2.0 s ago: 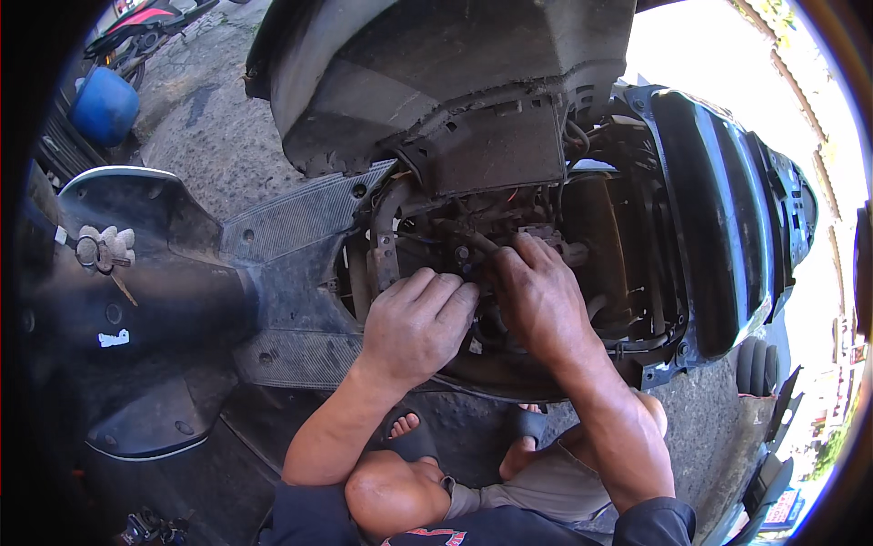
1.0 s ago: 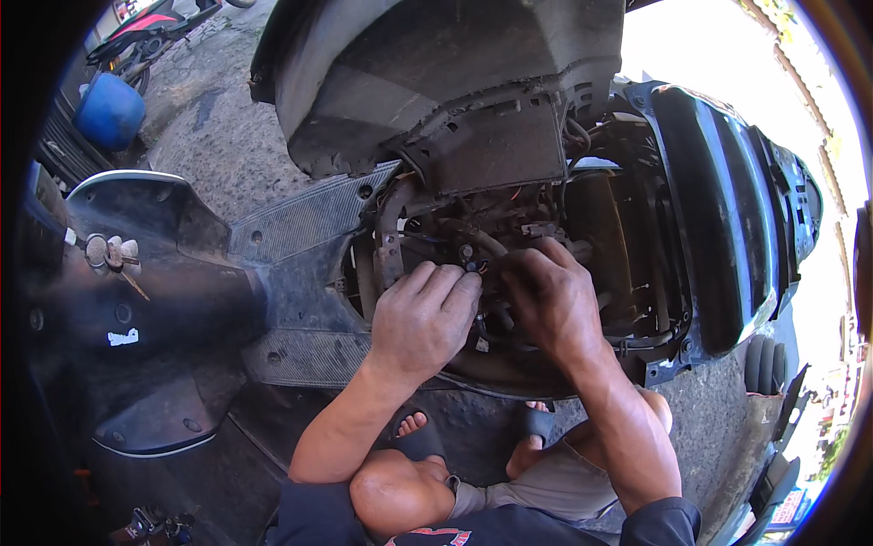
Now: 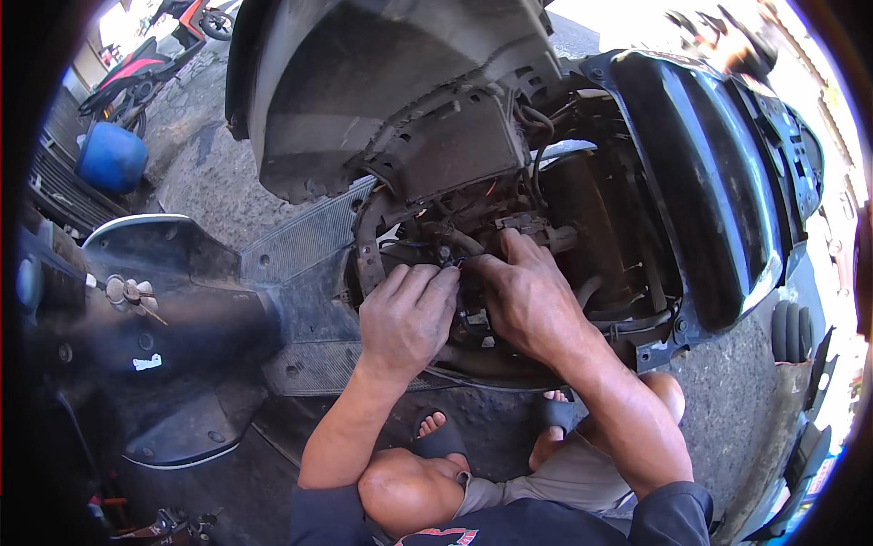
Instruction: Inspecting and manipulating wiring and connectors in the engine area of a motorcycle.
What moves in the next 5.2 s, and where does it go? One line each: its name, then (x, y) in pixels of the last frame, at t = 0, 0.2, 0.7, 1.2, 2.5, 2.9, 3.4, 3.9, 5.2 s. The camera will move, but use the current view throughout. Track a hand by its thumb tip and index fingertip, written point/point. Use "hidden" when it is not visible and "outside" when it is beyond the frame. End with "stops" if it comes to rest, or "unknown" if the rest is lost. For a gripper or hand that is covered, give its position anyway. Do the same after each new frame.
left hand: (452, 290)/(452, 269) (449, 285)/(454, 265) (431, 282)/(444, 265) (249, 378)/(208, 342) (375, 374)/(367, 344) (435, 282)/(445, 257) (451, 278)/(450, 260) (455, 259)/(442, 255) (495, 292)/(487, 284)
right hand: (495, 291)/(480, 269) (478, 399)/(472, 379) (465, 460)/(462, 445) (478, 451)/(472, 440) (470, 452)/(460, 444) (473, 443)/(469, 439) (469, 441)/(473, 423) (475, 441)/(476, 419) (790, 180)/(788, 158)

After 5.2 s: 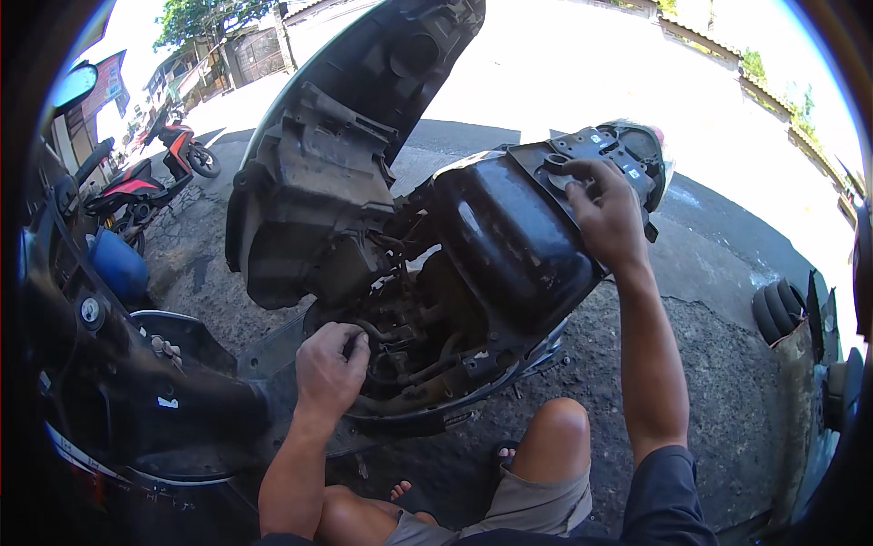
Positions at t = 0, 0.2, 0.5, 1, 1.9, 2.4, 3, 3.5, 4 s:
roll of black electrical tape: (558, 164) (561, 163) (495, 258) (427, 357) (447, 359) (484, 393) (525, 376) (537, 379) hidden
left hand: (363, 337)/(361, 335) (388, 364)/(389, 354) (392, 362)/(385, 337) (387, 370)/(389, 360) (380, 405)/(384, 369) (431, 418)/(430, 404) (430, 424)/(431, 409) (428, 434)/(435, 410) (466, 453)/(459, 437)
right hand: (568, 192)/(567, 177) (563, 168)/(569, 161) (470, 292)/(477, 279) (405, 391)/(414, 367) (426, 386)/(425, 371) (440, 423)/(442, 401) (493, 412)/(491, 386) (498, 414)/(500, 405) (444, 492)/(443, 449)

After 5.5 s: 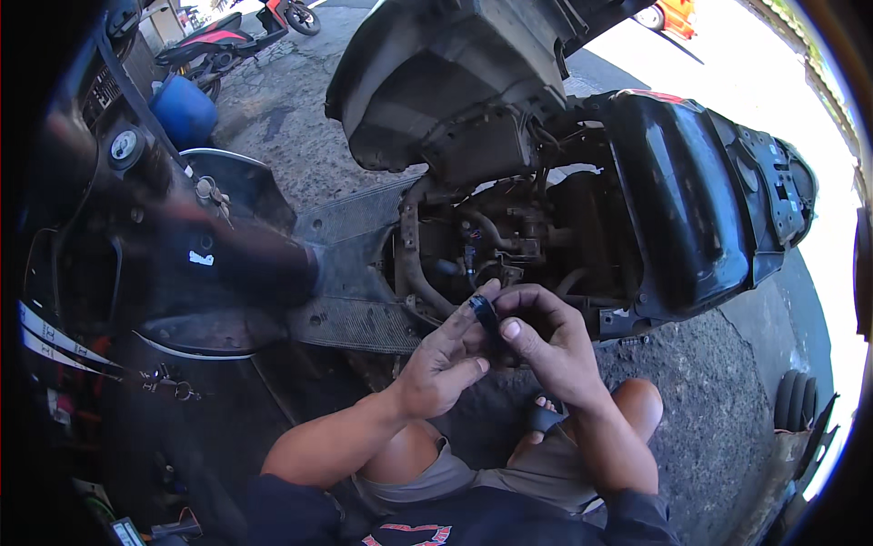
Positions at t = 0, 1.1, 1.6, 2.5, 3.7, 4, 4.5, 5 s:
left hand: (476, 367)/(492, 287) (462, 279)/(467, 260) (468, 296)/(471, 258) (500, 289)/(468, 230) (521, 290)/(479, 239) (518, 289)/(474, 234) (518, 286)/(475, 233) (511, 283)/(479, 230)
right hand: (501, 322)/(499, 300) (492, 249)/(498, 244) (489, 250)/(495, 245) (489, 237)/(492, 232) (488, 226)/(509, 212) (489, 237)/(521, 237) (491, 234)/(519, 234) (490, 234)/(511, 229)

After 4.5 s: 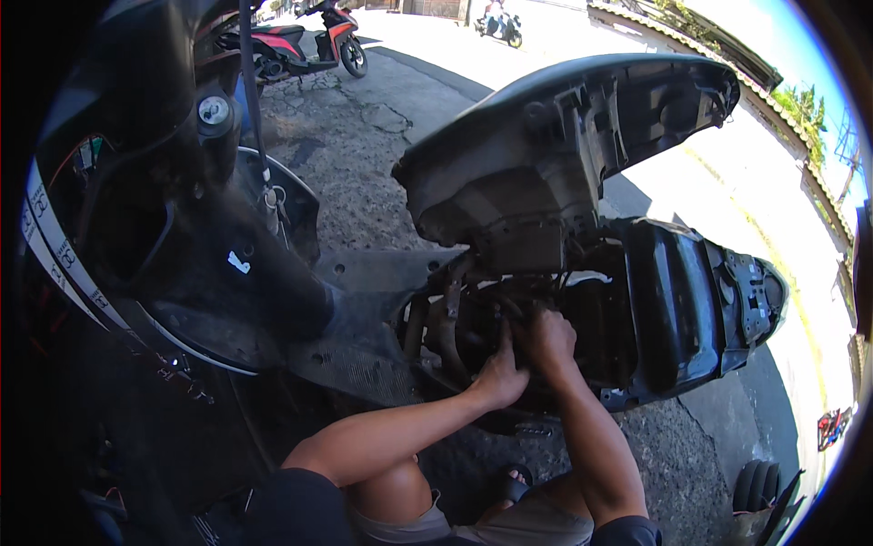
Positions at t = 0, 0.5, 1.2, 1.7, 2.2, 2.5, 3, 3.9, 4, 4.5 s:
left hand: (524, 365)/(494, 313) (518, 361)/(497, 311) (496, 323)/(499, 302) (498, 316)/(498, 305) (505, 316)/(500, 304) (500, 320)/(497, 309) (491, 321)/(486, 305) (499, 303)/(499, 296) (495, 295)/(493, 287) (499, 306)/(506, 298)
right hand: (508, 316)/(530, 321) (506, 316)/(523, 315) (504, 316)/(514, 307) (511, 320)/(518, 318) (521, 315)/(524, 310) (529, 334)/(529, 328) (481, 365)/(490, 333) (483, 355)/(487, 318) stops

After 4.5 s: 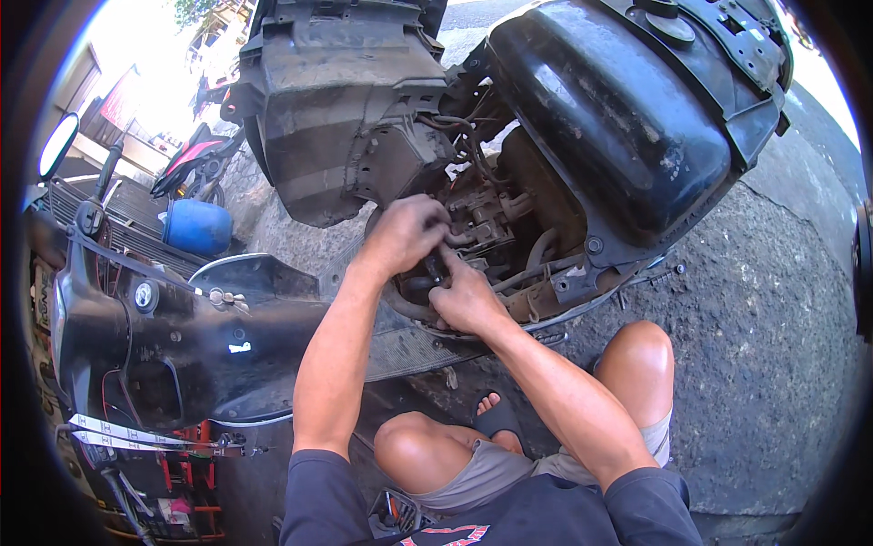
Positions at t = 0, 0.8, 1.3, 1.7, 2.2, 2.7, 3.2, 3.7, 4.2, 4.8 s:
left hand: (440, 229)/(443, 216) (424, 216)/(420, 224) (427, 220)/(419, 225) (423, 226)/(411, 222) (421, 217)/(412, 217) (418, 225)/(407, 223) (420, 236)/(417, 233) (414, 240)/(422, 240) (414, 236)/(422, 243) (405, 258)/(419, 247)

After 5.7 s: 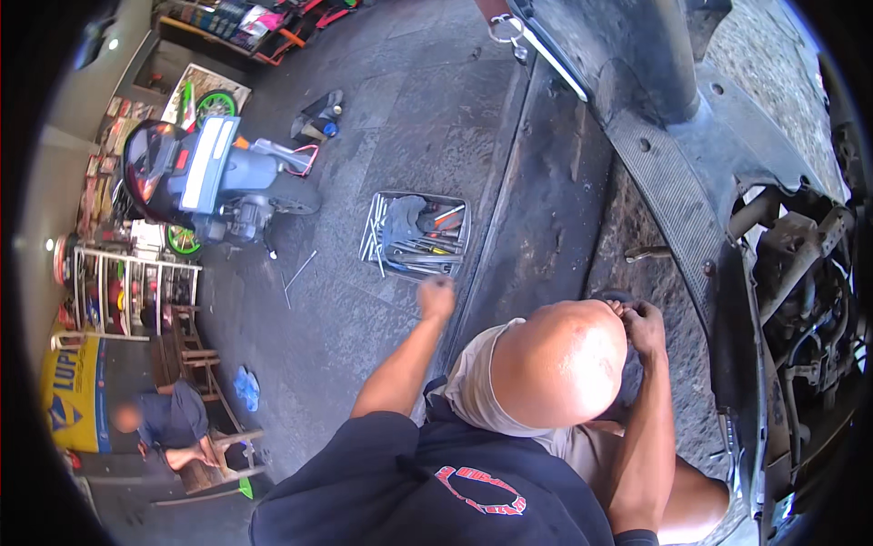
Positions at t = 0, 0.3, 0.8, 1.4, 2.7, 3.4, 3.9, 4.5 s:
yellow-handled screwdriver: (432, 250) (432, 250) (428, 249) (685, 244) hidden hidden hidden hidden
left hand: (453, 280)/(452, 282) (419, 244)/(414, 250) (416, 242)/(420, 243) (631, 220)/(640, 223) (814, 271)/(814, 261) (812, 270)/(814, 263) (813, 267)/(815, 266) (812, 267)/(825, 273)
right hand: (626, 305)/(622, 307) (639, 325)/(635, 328) (635, 331)/(632, 337) (661, 252)/(663, 225) unknown

